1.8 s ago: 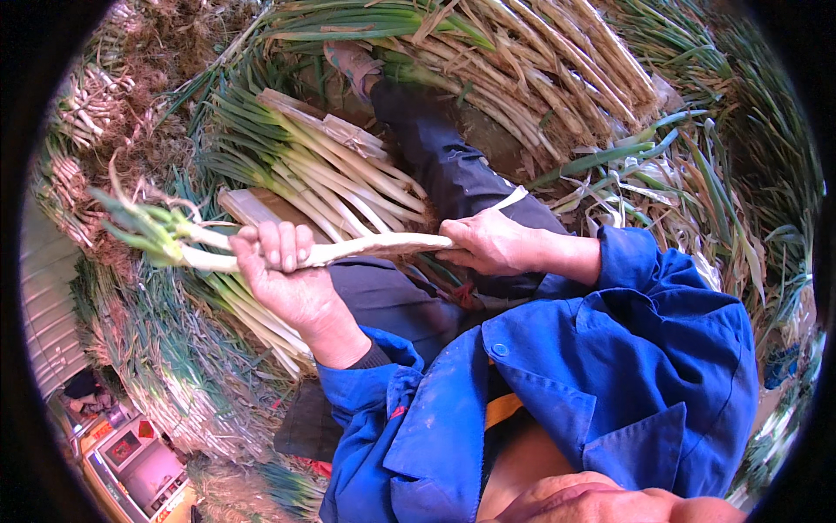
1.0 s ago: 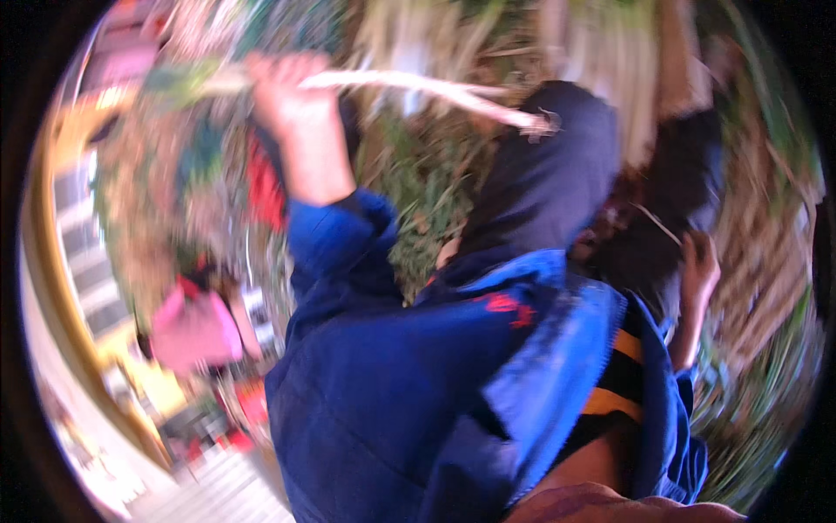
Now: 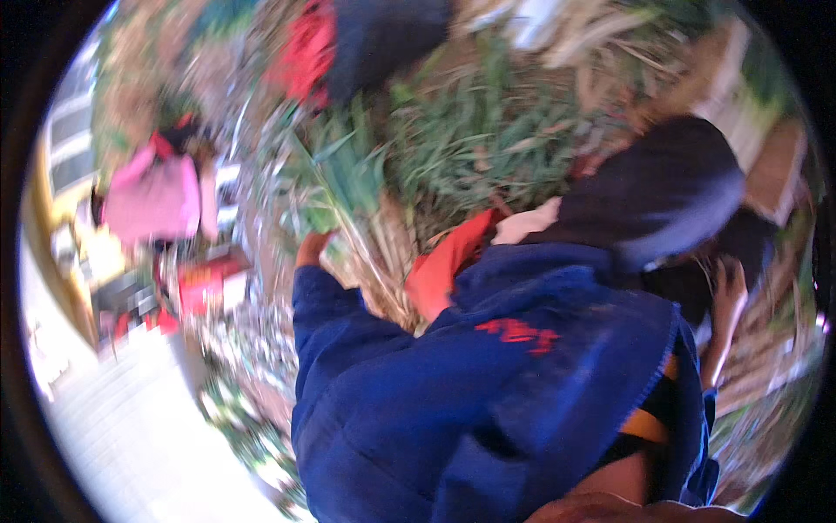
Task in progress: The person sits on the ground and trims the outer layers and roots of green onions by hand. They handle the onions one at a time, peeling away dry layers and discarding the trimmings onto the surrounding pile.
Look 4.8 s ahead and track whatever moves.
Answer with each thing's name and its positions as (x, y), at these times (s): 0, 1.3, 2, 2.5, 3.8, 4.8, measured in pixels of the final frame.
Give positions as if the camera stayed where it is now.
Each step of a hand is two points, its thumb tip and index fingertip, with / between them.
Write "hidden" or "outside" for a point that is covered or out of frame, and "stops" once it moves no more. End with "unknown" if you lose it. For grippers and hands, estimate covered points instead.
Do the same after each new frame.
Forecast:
long green onion: hidden (782, 392) (757, 365) (754, 334) (764, 342) (762, 334)
outer onion leaf with dry skin: hidden hidden (771, 348) (776, 345) (758, 335) (752, 353)
left hand: (325, 224)/(312, 222) (760, 295)/(762, 293) (786, 347)/(782, 344) (787, 311)/(784, 302) (801, 308)/(791, 317) (796, 308)/(786, 304)
right hand: (722, 265)/(724, 260) (732, 411)/(728, 416) (712, 373)/(709, 366) (747, 367)/(747, 362) (754, 345)/(747, 323) (758, 350)/(757, 345)

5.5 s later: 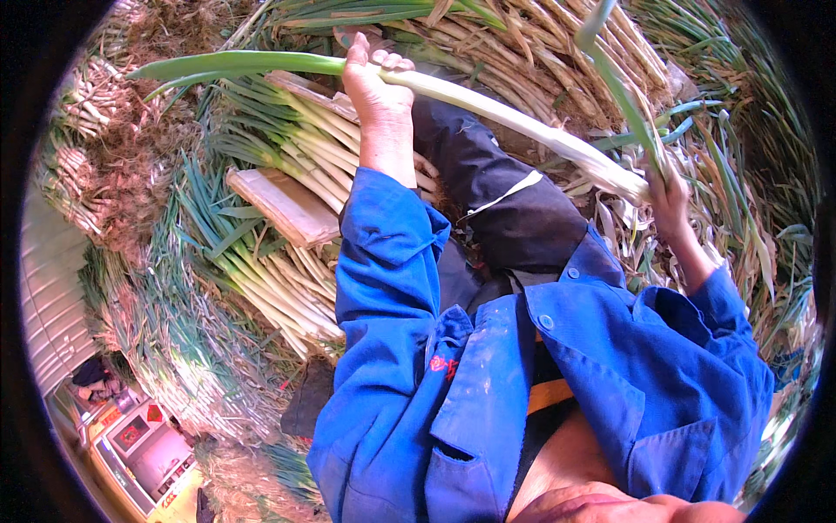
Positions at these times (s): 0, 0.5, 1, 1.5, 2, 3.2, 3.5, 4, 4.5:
long green onion: (428, 86) (390, 89) (379, 90) (371, 112) (377, 121) (321, 172) (321, 172) hidden hidden
outer onion leaf with dry skin: (643, 128) (737, 238) hidden hidden hidden hidden hidden hidden hidden
left hand: (356, 37)/(366, 50) (282, 72)/(311, 65) (271, 88)/(324, 54) (246, 130)/(286, 102) (246, 145)/(291, 118) (267, 147)/(269, 146) (304, 118)/(303, 115) (443, 149)/(439, 137) (468, 143)/(464, 132)
right hand: (648, 175)/(648, 155) (747, 261)/(749, 247) (704, 274)/(707, 268) (690, 280)/(693, 284) (604, 181)/(609, 147) (406, 244)/(404, 231) (481, 169)/(481, 152) (622, 26)/(628, 21) (652, 16)/(663, 18)

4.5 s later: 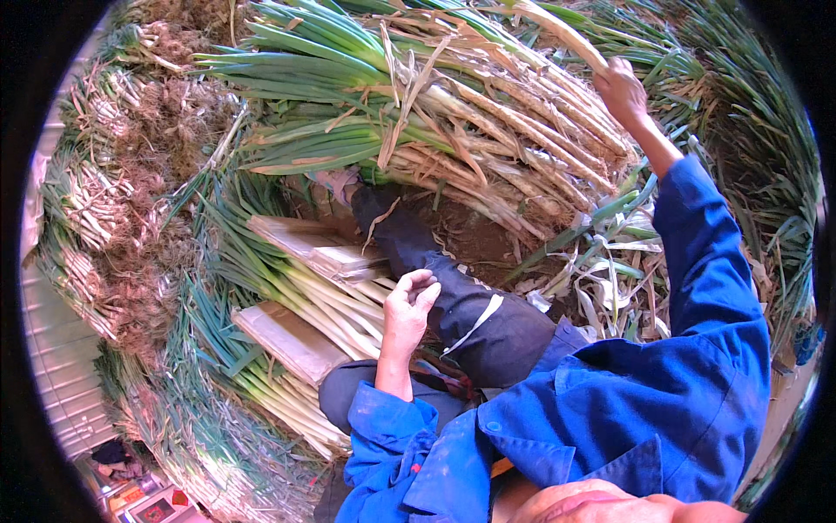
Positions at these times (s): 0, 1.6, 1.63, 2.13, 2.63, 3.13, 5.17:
thick green onion: (529, 10) (380, 249) (382, 248) (471, 258) (468, 250) (490, 251) (341, 223)
outer onion leaf with pale sheath: hidden (669, 217) (698, 227) (742, 278) (742, 278) hidden hidden
wilted outer onion leaves: hidden hidden hidden (533, 204) (491, 174) (503, 175) (699, 229)
left hand: (435, 286)/(430, 272) (284, 254)/(309, 219) (279, 257)/(305, 219) (402, 195)/(444, 166) (426, 210)/(433, 186) (439, 205)/(453, 181) (236, 234)/(245, 214)
right hand: (599, 75)/(611, 71) (656, 233)/(646, 224) (689, 238)/(677, 231) (508, 279)/(496, 280) (459, 262)/(459, 228) (477, 236)/(474, 230) (704, 271)/(704, 240)

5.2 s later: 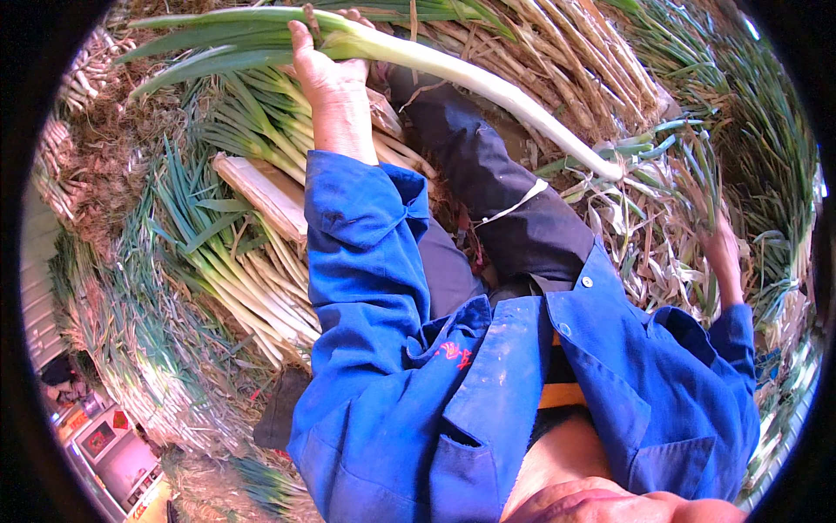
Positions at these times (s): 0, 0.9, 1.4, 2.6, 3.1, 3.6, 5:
thick green onion: (405, 54) (439, 61) (438, 69) (459, 68) (445, 76) (412, 68) (432, 48)
strip of pale onion skin: hidden (510, 112) (490, 90) (513, 86) (559, 139) (673, 223) hidden
left hand: (282, 36)/(306, 16) (323, 16)/(385, 4) (316, 32)/(394, 28) (358, 21)/(422, 32) (385, 13)/(402, 26) (312, 32)/(350, 26) (349, 16)/(379, 2)
right hand: (704, 226)/(708, 200) (508, 97)/(512, 106) (498, 101)/(503, 100) (519, 87)/(513, 87) (580, 95)/(572, 103) (687, 246)/(686, 235) (512, 83)/(521, 71)

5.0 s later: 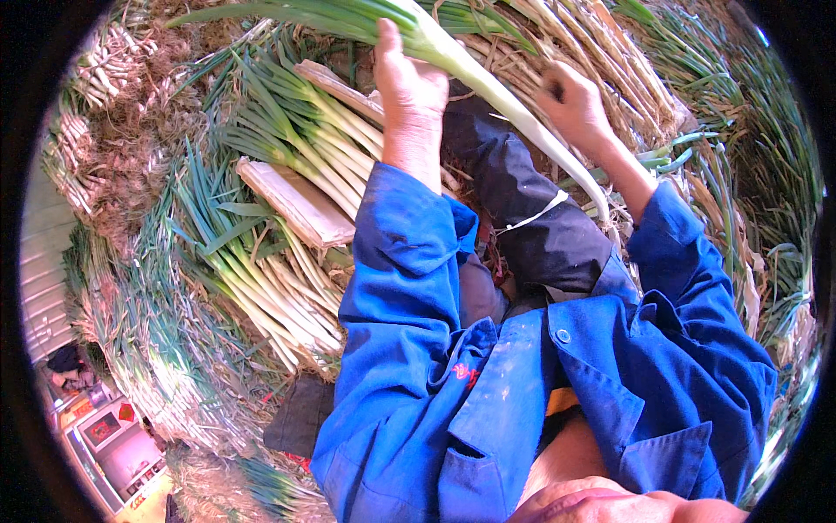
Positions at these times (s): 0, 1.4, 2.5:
thick green onion: (455, 60) (349, 177) (349, 177)
left hand: (374, 28)/(402, 14) (275, 117)/(282, 119) (394, 86)/(392, 87)
right hand: (534, 97)/(543, 85) (447, 227)/(446, 210) (579, 57)/(594, 47)

